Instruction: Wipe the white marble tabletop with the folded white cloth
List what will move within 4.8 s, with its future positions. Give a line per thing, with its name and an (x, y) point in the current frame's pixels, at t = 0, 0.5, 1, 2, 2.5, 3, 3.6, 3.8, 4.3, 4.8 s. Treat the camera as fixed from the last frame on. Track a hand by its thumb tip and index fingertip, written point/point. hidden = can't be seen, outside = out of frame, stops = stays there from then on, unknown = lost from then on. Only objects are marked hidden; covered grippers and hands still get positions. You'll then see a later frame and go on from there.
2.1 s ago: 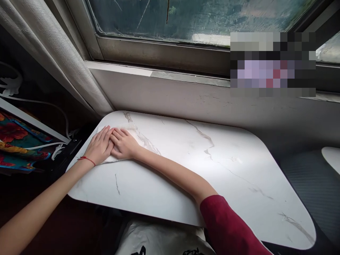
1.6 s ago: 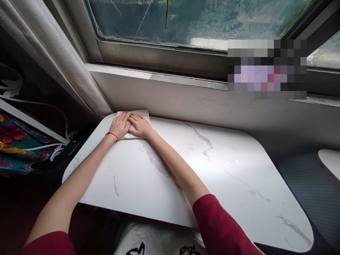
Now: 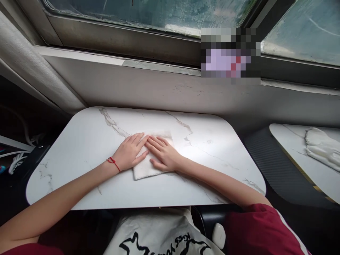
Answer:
folded white cloth: (152, 155) (137, 126) (139, 122) (182, 164) (185, 132) (185, 121) (194, 132) (205, 148) (221, 159) (221, 134)
left hand: (147, 151)/(149, 137) (128, 131)/(130, 120) (129, 133)/(131, 122) (171, 179)/(177, 166) (181, 138)/(183, 129) (182, 125)/(183, 119) (188, 141)/(192, 132) (198, 159)/(203, 148) (216, 174)/(220, 160) (214, 142)/(218, 133)
right hand: (150, 160)/(143, 144) (133, 129)/(131, 119) (134, 126)/(133, 116) (179, 171)/(176, 151) (183, 136)/(179, 125) (184, 123)/(180, 115) (190, 134)/(187, 124) (202, 151)/(198, 137) (221, 163)/(217, 148) (220, 135)/(215, 127)

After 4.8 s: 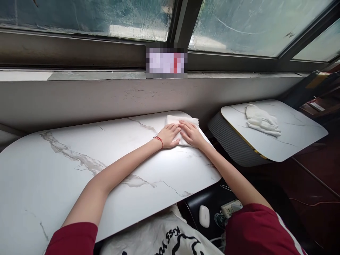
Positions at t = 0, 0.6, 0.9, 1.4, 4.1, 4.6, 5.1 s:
folded white cloth: (183, 130) (179, 120) (179, 121) (180, 122) (162, 141) (166, 177) (151, 157)
left hand: (179, 140)/(181, 130) (176, 128)/(178, 119) (176, 128)/(177, 119) (176, 130)/(177, 121) (181, 150)/(179, 138) (191, 200)/(191, 173) (169, 166)/(169, 149)
right hand: (181, 132)/(176, 125) (179, 120)/(174, 115) (179, 120)/(174, 115) (180, 123)/(175, 118) (157, 155)/(147, 137) unknown

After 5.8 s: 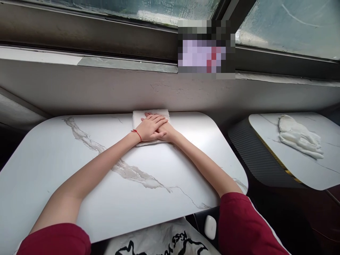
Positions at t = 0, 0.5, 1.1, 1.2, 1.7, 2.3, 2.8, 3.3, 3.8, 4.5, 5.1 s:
folded white cloth: (151, 127) (149, 124) (152, 139) (152, 141) (150, 177) (140, 171) (125, 144) (110, 131) (110, 130) (107, 146) (66, 224)
left hand: (165, 132)/(167, 121) (163, 128)/(165, 118) (165, 147)/(169, 134) (165, 153)/(169, 138) (167, 201)/(172, 174) (156, 191)/(160, 167) (138, 152)/(143, 138) (123, 134)/(127, 123) (120, 132)/(125, 123) (102, 141)/(101, 130) (54, 228)/(46, 203)
right hand: (148, 131)/(142, 120) (146, 128)/(140, 117) (147, 143)/(141, 130) (146, 147)/(141, 133) (140, 186)/(132, 165) (133, 183)/(124, 161) (120, 151)/(114, 136) (105, 136)/(99, 125) (106, 135)/(99, 126) (102, 152)/(97, 141) (58, 244)/(44, 223)

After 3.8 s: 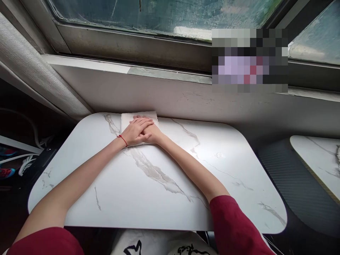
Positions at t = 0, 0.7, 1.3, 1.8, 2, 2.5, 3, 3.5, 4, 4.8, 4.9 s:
folded white cloth: (140, 128) (136, 142) (101, 201) (94, 167) (97, 150) (102, 130) (101, 131) (95, 178) (111, 186) (143, 126) (143, 125)
left hand: (150, 131)/(154, 123) (133, 137)/(133, 127) (92, 202)/(92, 179) (85, 161)/(89, 145) (90, 141)/(94, 131) (96, 122)/(100, 115) (94, 124)/(98, 117) (83, 172)/(89, 154) (102, 177)/(105, 159) (139, 118)/(140, 113) (139, 118)/(139, 113)
right hand: (135, 132)/(131, 123) (132, 147)/(128, 136) (94, 216)/(86, 195) (87, 172)/(84, 158) (90, 152)/(88, 142) (96, 132)/(95, 124) (95, 135)/(93, 126) (80, 189)/(80, 169) (100, 196)/(98, 175) (140, 128)/(135, 121) (140, 127)/(135, 122)

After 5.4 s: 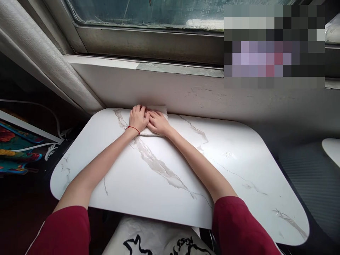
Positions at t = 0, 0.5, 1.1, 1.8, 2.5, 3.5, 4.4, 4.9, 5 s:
folded white cloth: (149, 120) (157, 128) (180, 170) (191, 158) (194, 128) (200, 137) (231, 186) (229, 147) (228, 142)
left hand: (147, 113)/(147, 110) (155, 121)/(155, 117) (184, 163)/(182, 153) (193, 160)/(193, 141) (192, 126)/(194, 117) (198, 136)/(202, 125) (227, 185)/(235, 171) (227, 146)/(229, 136) (226, 141)/(227, 131)
right hand: (147, 122)/(143, 117) (153, 131)/(151, 122) (178, 176)/(173, 159) (190, 161)/(183, 147) (194, 129)/(188, 122) (199, 138)/(194, 129) (229, 191)/(222, 169) (228, 149)/(220, 139) (227, 145)/(219, 135)

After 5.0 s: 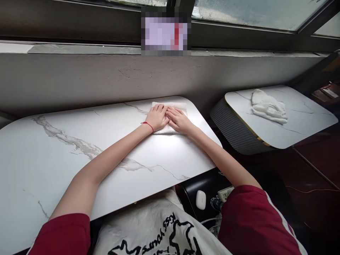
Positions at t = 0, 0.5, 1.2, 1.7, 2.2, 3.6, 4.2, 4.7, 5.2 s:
folded white cloth: (169, 118) (165, 108) (177, 122) (195, 145) (187, 128) (179, 109) (200, 141) (183, 139) (164, 114)
left hand: (167, 117)/(167, 109) (163, 106)/(162, 100) (175, 121)/(174, 112) (198, 152)/(194, 134) (188, 132)/(185, 119) (177, 111)/(175, 101) (197, 147)/(197, 131) (182, 146)/(180, 129) (162, 119)/(160, 106)
right hand: (168, 120)/(162, 114) (165, 109)/(158, 104) (177, 125)/(170, 116) (199, 151)/(191, 136) (189, 132)/(181, 122) (181, 110)/(174, 104) (201, 145)/(194, 132) (186, 142)/(177, 130) (166, 116)/(159, 109)

